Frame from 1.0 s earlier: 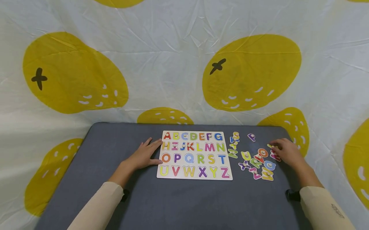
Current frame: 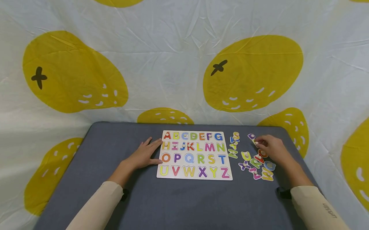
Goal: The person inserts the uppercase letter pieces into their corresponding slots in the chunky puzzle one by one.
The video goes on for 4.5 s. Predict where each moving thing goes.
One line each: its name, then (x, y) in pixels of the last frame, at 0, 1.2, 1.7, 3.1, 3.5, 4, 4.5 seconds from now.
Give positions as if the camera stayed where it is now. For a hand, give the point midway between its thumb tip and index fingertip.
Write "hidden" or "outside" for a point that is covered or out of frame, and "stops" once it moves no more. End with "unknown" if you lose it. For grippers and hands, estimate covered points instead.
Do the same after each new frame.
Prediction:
yellow-green letter L piece: (256, 143) (215, 141) (201, 143) (199, 146) stops
right hand: (260, 144) (217, 143) (204, 146) (202, 147) (214, 145) (238, 149) (268, 150)

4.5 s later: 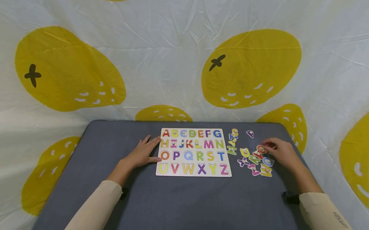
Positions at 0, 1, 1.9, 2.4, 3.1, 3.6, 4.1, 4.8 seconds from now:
pink letter M piece: (274, 151) (272, 149) (236, 144) (219, 143) (208, 144) stops
right hand: (267, 147) (275, 149) (242, 145) (224, 144) (211, 145) (211, 145) (220, 139) (234, 150)

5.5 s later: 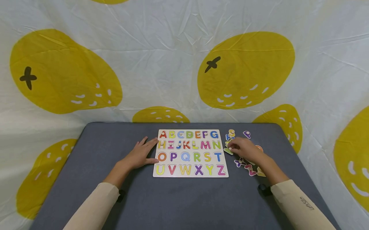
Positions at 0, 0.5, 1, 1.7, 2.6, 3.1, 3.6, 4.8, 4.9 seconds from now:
green letter N piece: (229, 150) (222, 146) (216, 145) stops
orange letter O piece: (259, 148) (259, 148) (259, 148) (259, 148) (257, 149) (257, 149) (255, 145) (202, 145) (197, 146)
right hand: (233, 150) (225, 147) (220, 146) (226, 145) (260, 149) (262, 151) (260, 146) (204, 146) (199, 147)

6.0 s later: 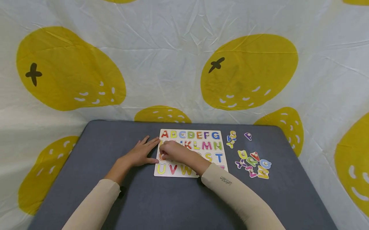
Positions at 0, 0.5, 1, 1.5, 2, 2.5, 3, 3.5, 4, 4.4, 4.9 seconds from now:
purple letter P piece: (248, 136) (248, 136) (248, 136) (248, 136) (248, 136) (248, 135) (248, 136) (247, 136) (239, 139) (226, 143) (203, 146)
right hand: (165, 158) (165, 157) (175, 155) (205, 149) (237, 141) (250, 136) (252, 135) (252, 136) (244, 139) (231, 144) (206, 147)

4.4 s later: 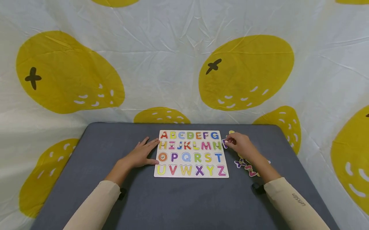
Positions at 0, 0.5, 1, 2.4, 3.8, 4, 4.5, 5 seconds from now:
purple letter P piece: (225, 143) (202, 146) (183, 153) (174, 156) stops
light blue letter Q piece: (264, 163) (264, 163) (264, 163) (264, 163) hidden (263, 161) (262, 161) (254, 156)
right hand: (230, 144) (205, 147) (186, 154) (182, 154) (261, 158) (266, 161) (268, 163) (260, 159)

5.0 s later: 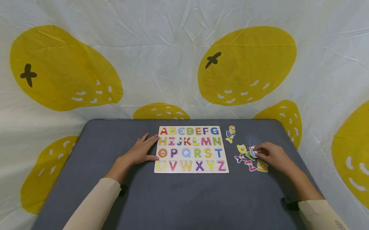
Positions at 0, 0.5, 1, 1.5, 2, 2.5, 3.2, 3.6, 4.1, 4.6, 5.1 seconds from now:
light blue letter Q piece: (254, 151) (231, 150) (211, 151) (195, 150) (186, 152) stops
right hand: (260, 154) (237, 152) (215, 152) (198, 152) (189, 153) (188, 154) (198, 149) (218, 148) (248, 153) (254, 157) (254, 155)

